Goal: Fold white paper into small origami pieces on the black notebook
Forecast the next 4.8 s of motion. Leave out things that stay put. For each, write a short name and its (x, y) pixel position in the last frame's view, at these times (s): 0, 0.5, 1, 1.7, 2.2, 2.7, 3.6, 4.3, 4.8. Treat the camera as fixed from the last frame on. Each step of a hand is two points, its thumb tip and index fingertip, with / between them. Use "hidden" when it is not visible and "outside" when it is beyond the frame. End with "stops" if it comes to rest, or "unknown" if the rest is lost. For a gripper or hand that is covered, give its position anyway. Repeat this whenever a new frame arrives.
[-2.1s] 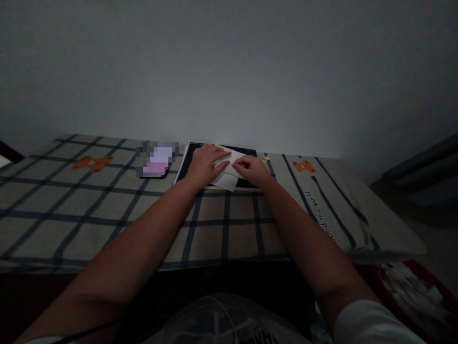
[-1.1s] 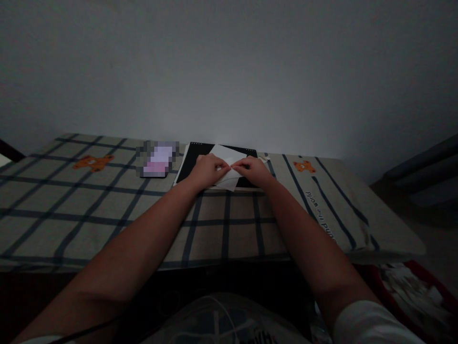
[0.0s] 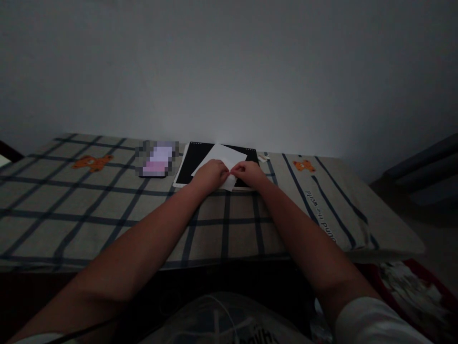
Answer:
small white origami paper: (230, 176) (229, 175) (229, 175) (227, 172) (226, 171) (226, 171) (229, 169) (224, 159) (225, 159)
left hand: (229, 173)/(227, 174) (229, 174)/(227, 173) (228, 173)/(226, 169) (228, 175)/(224, 166) (228, 174)/(223, 162) (229, 174)/(221, 163) (230, 176)/(225, 165) (219, 146)/(219, 155) (212, 144)/(216, 153)
right hand: (233, 172)/(231, 173) (234, 176)/(232, 175) (234, 180)/(231, 175) (232, 175)/(226, 169) (231, 175)/(227, 168) (233, 174)/(229, 170) (237, 169)/(239, 165) (234, 165)/(232, 167) (236, 165)/(230, 165)

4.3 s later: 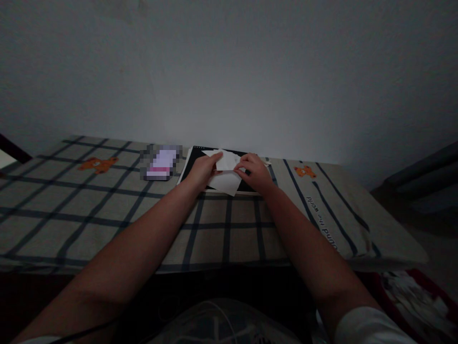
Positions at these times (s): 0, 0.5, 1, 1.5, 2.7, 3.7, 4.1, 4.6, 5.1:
left hand: (222, 151)/(221, 159) (216, 149)/(219, 157) (211, 145)/(219, 157) unknown
right hand: (237, 170)/(234, 172) (239, 170)/(233, 169) (240, 170)/(232, 170) (238, 174)/(231, 171) (231, 179)/(229, 163) (234, 180)/(226, 160) (235, 177)/(227, 170) (234, 174)/(235, 177) (236, 175)/(231, 169)

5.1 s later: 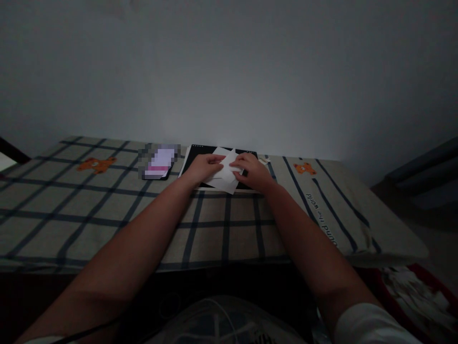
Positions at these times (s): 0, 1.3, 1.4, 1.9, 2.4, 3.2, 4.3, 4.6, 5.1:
small white origami paper: (226, 167) (230, 174) (231, 174) (231, 173) (231, 174) (229, 178) (231, 174) (230, 173) (232, 166)
left hand: (222, 168)/(226, 159) (226, 171)/(230, 164) (228, 170)/(230, 164) (229, 168)/(231, 165) (230, 171)/(231, 165) (230, 172)/(227, 170) (230, 170)/(229, 164) (227, 168)/(226, 159) (224, 164)/(218, 165)
right hand: (235, 173)/(229, 167) (238, 164)/(235, 166) (238, 164)/(235, 165) (238, 164)/(236, 162) (238, 164)/(237, 164) (234, 167)/(231, 168) (237, 170)/(236, 165) (236, 166)/(238, 161) (241, 163)/(241, 159)

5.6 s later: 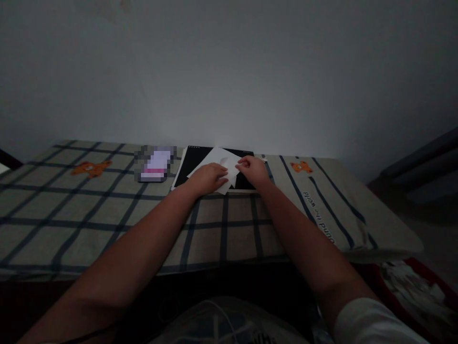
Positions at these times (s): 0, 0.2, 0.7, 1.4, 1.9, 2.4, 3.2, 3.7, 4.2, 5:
left hand: (228, 179)/(229, 174) (228, 181)/(228, 174) (228, 184)/(230, 176) (231, 193)/(232, 176) (233, 195)/(234, 177) stops
right hand: (237, 167)/(238, 164) (237, 168)/(239, 164) (240, 165)/(240, 168) (241, 167)/(238, 164) (243, 168)/(241, 169) (242, 167)/(241, 171) (239, 174)/(239, 176) (239, 176)/(237, 176) (241, 176)/(236, 177) (239, 179)/(238, 180)

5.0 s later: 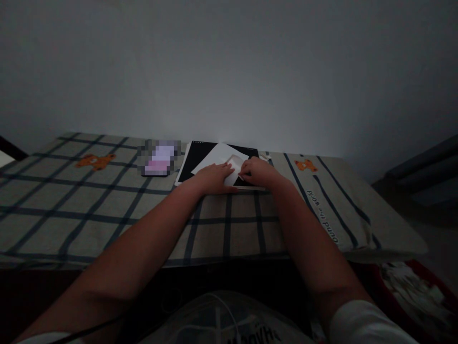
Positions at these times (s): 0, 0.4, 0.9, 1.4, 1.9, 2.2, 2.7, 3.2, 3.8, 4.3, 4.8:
right hand: (242, 176)/(241, 177) (236, 173)/(237, 175) (238, 171)/(241, 175) (250, 157)/(242, 154) (237, 164)/(230, 157) (236, 164)/(231, 157) (236, 164)/(231, 159) (235, 167)/(229, 162) (243, 163)/(241, 163) (245, 162)/(245, 167) (244, 164)/(244, 167)

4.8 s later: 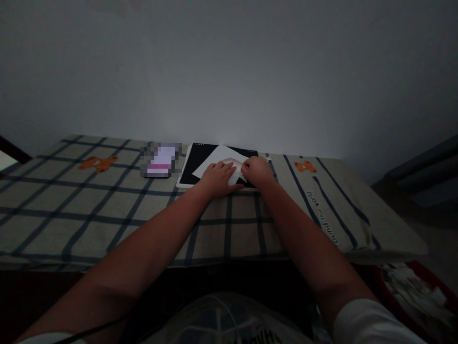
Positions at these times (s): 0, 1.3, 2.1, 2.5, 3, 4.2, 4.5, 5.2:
left hand: (243, 187)/(236, 168) (240, 185)/(234, 172) (222, 169)/(227, 164) (219, 167)/(222, 164) (219, 169)/(224, 168) (222, 171)/(223, 167) (222, 172)/(225, 168) (229, 168)/(228, 168)
right hand: (245, 165)/(245, 169) (243, 171)/(237, 165) (242, 170)/(235, 165) (245, 168)/(242, 168) (244, 171)/(242, 172) (241, 171)/(240, 169) (241, 172)/(239, 168) (239, 168)/(238, 166)

